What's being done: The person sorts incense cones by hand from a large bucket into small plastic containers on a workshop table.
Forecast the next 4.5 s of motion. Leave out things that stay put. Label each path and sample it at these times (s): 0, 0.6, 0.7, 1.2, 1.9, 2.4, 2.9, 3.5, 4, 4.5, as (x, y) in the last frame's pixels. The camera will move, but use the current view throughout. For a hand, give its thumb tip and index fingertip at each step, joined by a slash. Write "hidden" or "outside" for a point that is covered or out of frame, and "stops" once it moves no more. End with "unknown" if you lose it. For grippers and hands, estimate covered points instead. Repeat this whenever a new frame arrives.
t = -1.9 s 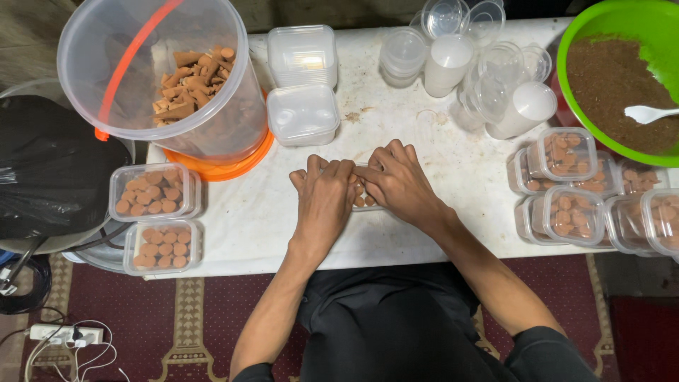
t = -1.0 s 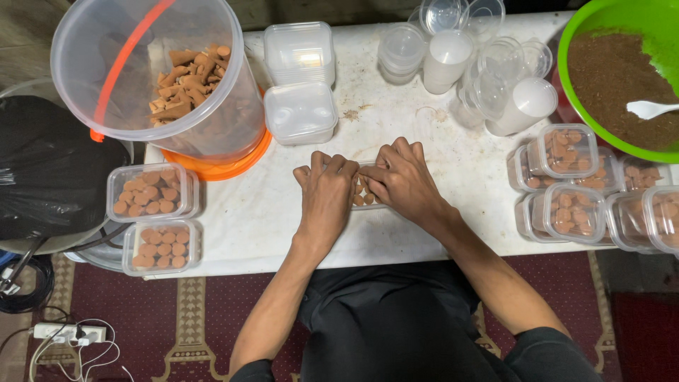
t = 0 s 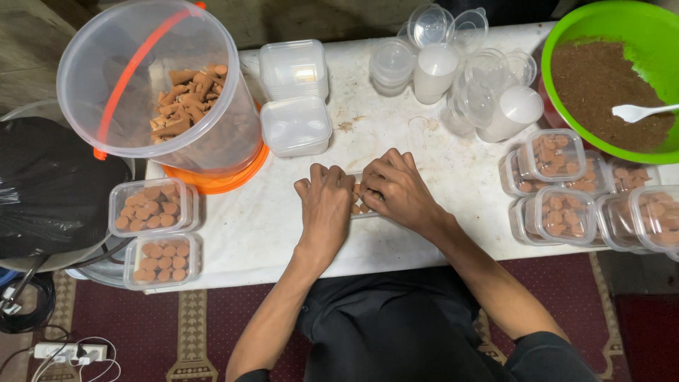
left hand: (349, 199)/(349, 187) (341, 193)/(344, 180) (340, 193)/(344, 181) (341, 190)/(345, 183) (344, 198)/(345, 190) (341, 200)/(341, 194) (345, 199)/(348, 189) (343, 194)/(345, 187) (347, 189)/(347, 181) (156, 125)/(156, 92)
right hand: (360, 190)/(375, 199) (356, 185)/(352, 182) (356, 186)/(351, 183) (358, 186)/(352, 182) (356, 191)/(354, 184) (360, 194)/(363, 187) (364, 194)/(367, 188) (363, 193)/(365, 185) (402, 158)/(400, 152) (309, 99)/(297, 59)

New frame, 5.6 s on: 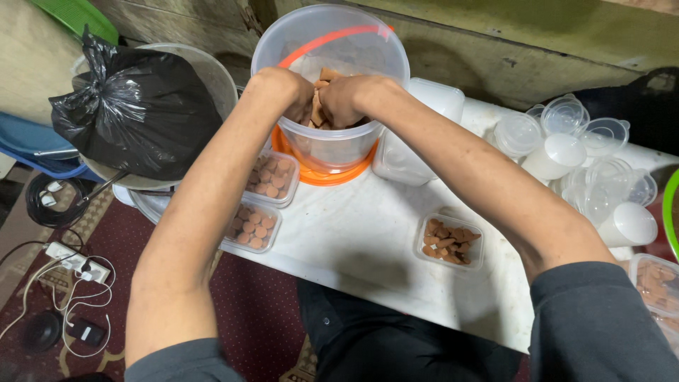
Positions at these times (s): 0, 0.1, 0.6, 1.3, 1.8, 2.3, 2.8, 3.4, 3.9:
tan incense cone: hidden hidden hidden hidden (424, 96) (485, 202) (460, 228) (443, 236) (438, 238)
tan incense cone: hidden hidden hidden hidden (452, 106) (478, 216) (493, 238) (473, 244) (453, 242)
left hand: (297, 125)/(301, 125) (299, 127)/(303, 124) (297, 127)/(300, 111) (284, 97)/(298, 91) (405, 87)/(417, 89) (465, 203)/(493, 191) (465, 239)/(476, 221) (439, 247)/(451, 234) (429, 246)/(439, 237)
right hand: (334, 128)/(331, 127) (333, 125)/(327, 126) (328, 141)/(310, 148) (335, 81)/(338, 92) (471, 80)/(466, 87) (490, 210)/(482, 197) (486, 244)/(486, 227) (467, 245)/(467, 234) (451, 243)/(452, 237)

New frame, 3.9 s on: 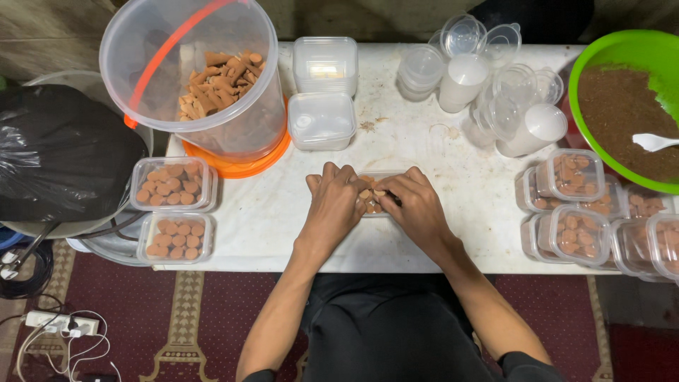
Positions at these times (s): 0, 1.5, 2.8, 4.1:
left hand: (358, 204)/(365, 193) (360, 189)/(362, 184) (359, 189)/(361, 182) (146, 65)/(160, 52)
right hand: (377, 195)/(377, 189) (379, 193)/(375, 190) (388, 192)/(380, 190) (222, 61)/(217, 62)

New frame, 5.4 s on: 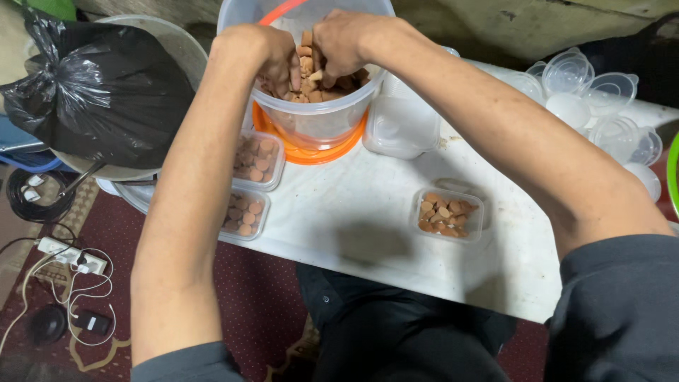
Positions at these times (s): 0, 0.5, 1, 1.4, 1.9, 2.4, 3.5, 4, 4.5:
tan incense cone: hidden hidden hidden hidden (361, 17) (475, 206) (453, 216) stops
tan incense cone: hidden hidden hidden (339, 50) (460, 79) (499, 220) (469, 223) stops
left hand: (280, 98)/(290, 91) (289, 110)/(280, 109) (301, 109)/(291, 112) (318, 95)/(313, 83) (367, 30)/(356, 30) (471, 214)/(485, 206) (456, 225)/(461, 217) (459, 221)/(461, 216) (462, 217)/(462, 216)
right hand: (329, 88)/(322, 73) (335, 81)/(333, 73) (347, 80)/(339, 63) (350, 61)/(350, 52) (448, 92)/(449, 68) (506, 222)/(505, 204) (477, 226)/(477, 217) (472, 229)/(473, 223) (470, 226)/(472, 224)

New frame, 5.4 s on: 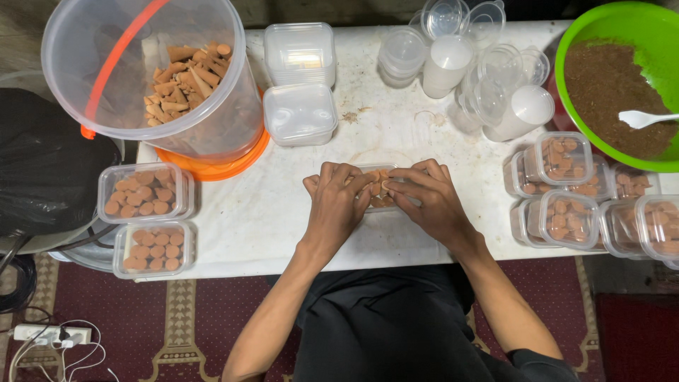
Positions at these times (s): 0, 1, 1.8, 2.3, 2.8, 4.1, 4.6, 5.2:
left hand: (370, 188)/(372, 182) (365, 198)/(364, 190) (370, 193)/(370, 190) (368, 193)/(369, 187) (348, 195)/(357, 191) (97, 73)/(113, 62) (147, 115)/(145, 105) (161, 145)/(164, 138)
right hand: (390, 193)/(382, 186) (378, 191)/(382, 187) (383, 191)/(382, 189) (382, 191)/(382, 188) (380, 190)/(382, 188) (164, 73)/(167, 77) (182, 115)/(176, 134) (216, 112)/(208, 108)

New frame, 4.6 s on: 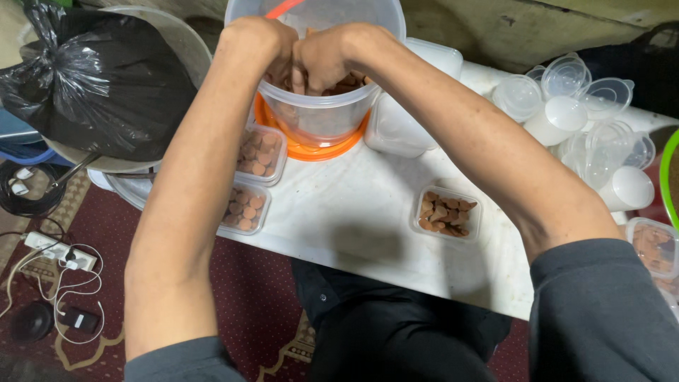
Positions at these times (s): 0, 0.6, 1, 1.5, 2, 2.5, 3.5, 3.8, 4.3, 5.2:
tan incense cone: hidden hidden hidden hidden hidden (438, 144) (437, 216) (435, 215) (435, 214) (433, 209)
tan incense cone: hidden hidden hidden hidden (351, 70) (512, 169) (452, 227) (451, 229) (449, 227) (443, 230)
left hand: (276, 82)/(274, 73) (287, 114)/(284, 108) (290, 117)/(296, 121) (296, 118)/(307, 126) (312, 106)/(316, 101) (430, 146)/(440, 141) (432, 227)/(428, 227) (429, 218)/(425, 224) (425, 216)/(427, 219) (421, 216)/(429, 213)
right hand: (322, 94)/(304, 108) (333, 100)/(325, 93) (333, 120)/(334, 118) (349, 112)/(347, 109) (360, 82)/(353, 72) (517, 176)/(512, 150) (455, 230)/(454, 225) (453, 231)/(452, 226) (449, 230)/(449, 227) (443, 229)/(442, 227)

